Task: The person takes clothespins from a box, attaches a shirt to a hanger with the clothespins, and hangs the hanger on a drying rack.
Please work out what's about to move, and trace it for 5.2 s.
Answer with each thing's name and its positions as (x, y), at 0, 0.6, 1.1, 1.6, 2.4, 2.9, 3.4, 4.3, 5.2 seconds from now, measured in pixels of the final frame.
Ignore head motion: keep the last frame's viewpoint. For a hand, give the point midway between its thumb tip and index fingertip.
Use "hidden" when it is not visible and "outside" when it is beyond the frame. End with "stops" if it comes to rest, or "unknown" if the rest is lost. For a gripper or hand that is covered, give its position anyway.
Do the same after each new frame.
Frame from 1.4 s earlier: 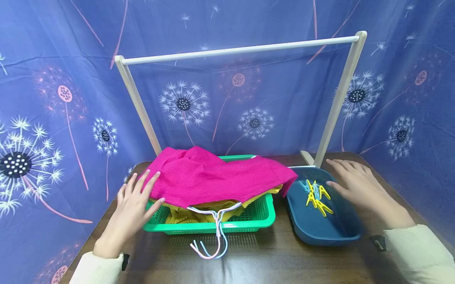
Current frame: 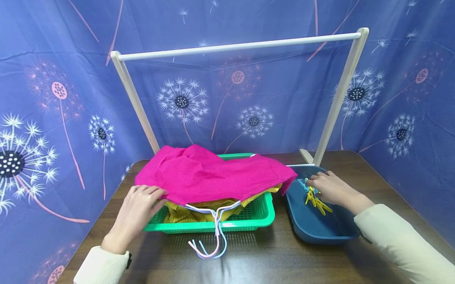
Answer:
pink T-shirt on a pink hanger: (211, 176) (211, 173) (213, 165) (213, 163) stops
yellow clothespin: (311, 188) (308, 183) (309, 182) (309, 183) (309, 183) (307, 187) (307, 174) (293, 145) (266, 142)
left hand: (169, 200) (166, 190) (165, 179) (165, 172) (166, 161) (167, 159) stops
right hand: (317, 194) (316, 202) (316, 204) (314, 203) (312, 203) (310, 193) (313, 176) (301, 146) (274, 141)

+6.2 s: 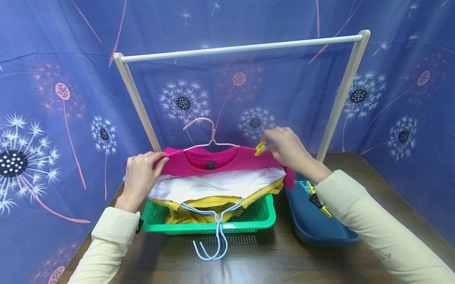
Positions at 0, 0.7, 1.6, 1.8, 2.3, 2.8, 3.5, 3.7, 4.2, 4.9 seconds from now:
left hand: (169, 157) (169, 157) (169, 157) (169, 157) (169, 157) (168, 157) (163, 157) (160, 157) (159, 158) (157, 159)
right hand: (267, 147) (270, 145) (310, 163) (316, 171) (327, 187) (329, 204) (331, 214) stops

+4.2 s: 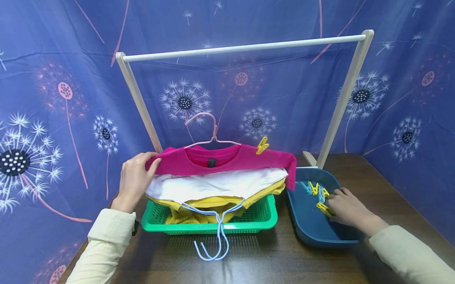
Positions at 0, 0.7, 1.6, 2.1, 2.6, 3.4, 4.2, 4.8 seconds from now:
pink T-shirt on a pink hanger: (216, 160) (216, 160) (216, 161) (216, 161) (216, 161) (216, 161) (212, 159) (235, 157)
yellow clothespin: (324, 209) (323, 210) (325, 197) (318, 183) (305, 171) (260, 173) (214, 175) (188, 164)
right hand: (334, 217) (335, 217) (332, 200) (327, 185) (312, 172) (269, 175) (220, 175) (195, 159)

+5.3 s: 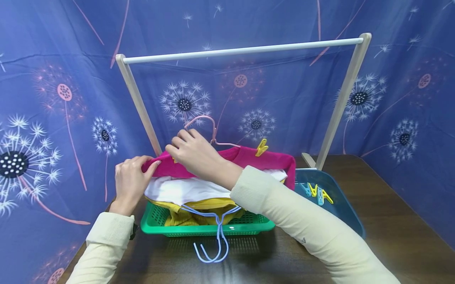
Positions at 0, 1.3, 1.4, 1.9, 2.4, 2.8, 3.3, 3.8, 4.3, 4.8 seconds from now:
pink T-shirt on a pink hanger: (235, 158) (226, 159) (226, 159) (227, 158) (198, 166) (213, 165) (215, 163) (215, 163) (216, 161) (218, 157)
yellow clothespin: (262, 148) (262, 148) (262, 148) (262, 148) (262, 148) (262, 148) (262, 148) (262, 148) (261, 146) (266, 138)
yellow clothespin: (175, 159) hidden hidden (168, 152) (170, 152) (170, 152) (170, 152) (170, 152) (171, 149) (172, 143)
right hand: (177, 153) (163, 150) (165, 151) (178, 152) (202, 157) (226, 153) (255, 144) (273, 150) (278, 154) (283, 147)

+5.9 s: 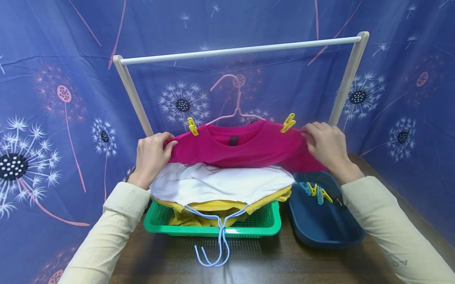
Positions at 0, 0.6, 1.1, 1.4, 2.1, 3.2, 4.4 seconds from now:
pink T-shirt on a pink hanger: (237, 148) (245, 140) (247, 132) (249, 129) (251, 130) (252, 133) (253, 135)
yellow clothespin: (288, 123) (300, 108) (303, 96) (304, 92) (306, 96) (301, 103) (301, 106)
yellow clothespin: (193, 126) (204, 108) (206, 89) (207, 83) (211, 87) (217, 89) (217, 89)
left hand: (177, 140) (188, 121) (189, 102) (189, 96) (195, 98) (196, 121) (196, 172)
right hand: (309, 132) (323, 118) (327, 107) (329, 103) (330, 106) (323, 115) (346, 133)

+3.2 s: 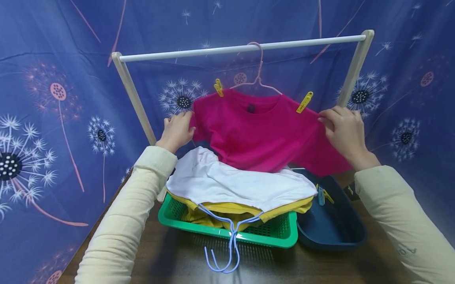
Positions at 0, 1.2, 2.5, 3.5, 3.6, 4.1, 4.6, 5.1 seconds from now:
left hand: (196, 120) (197, 173) (194, 202) (193, 196) (193, 194) (192, 187) (193, 185) (191, 183)
right hand: (328, 115) (352, 133) (340, 183) (328, 196) stops

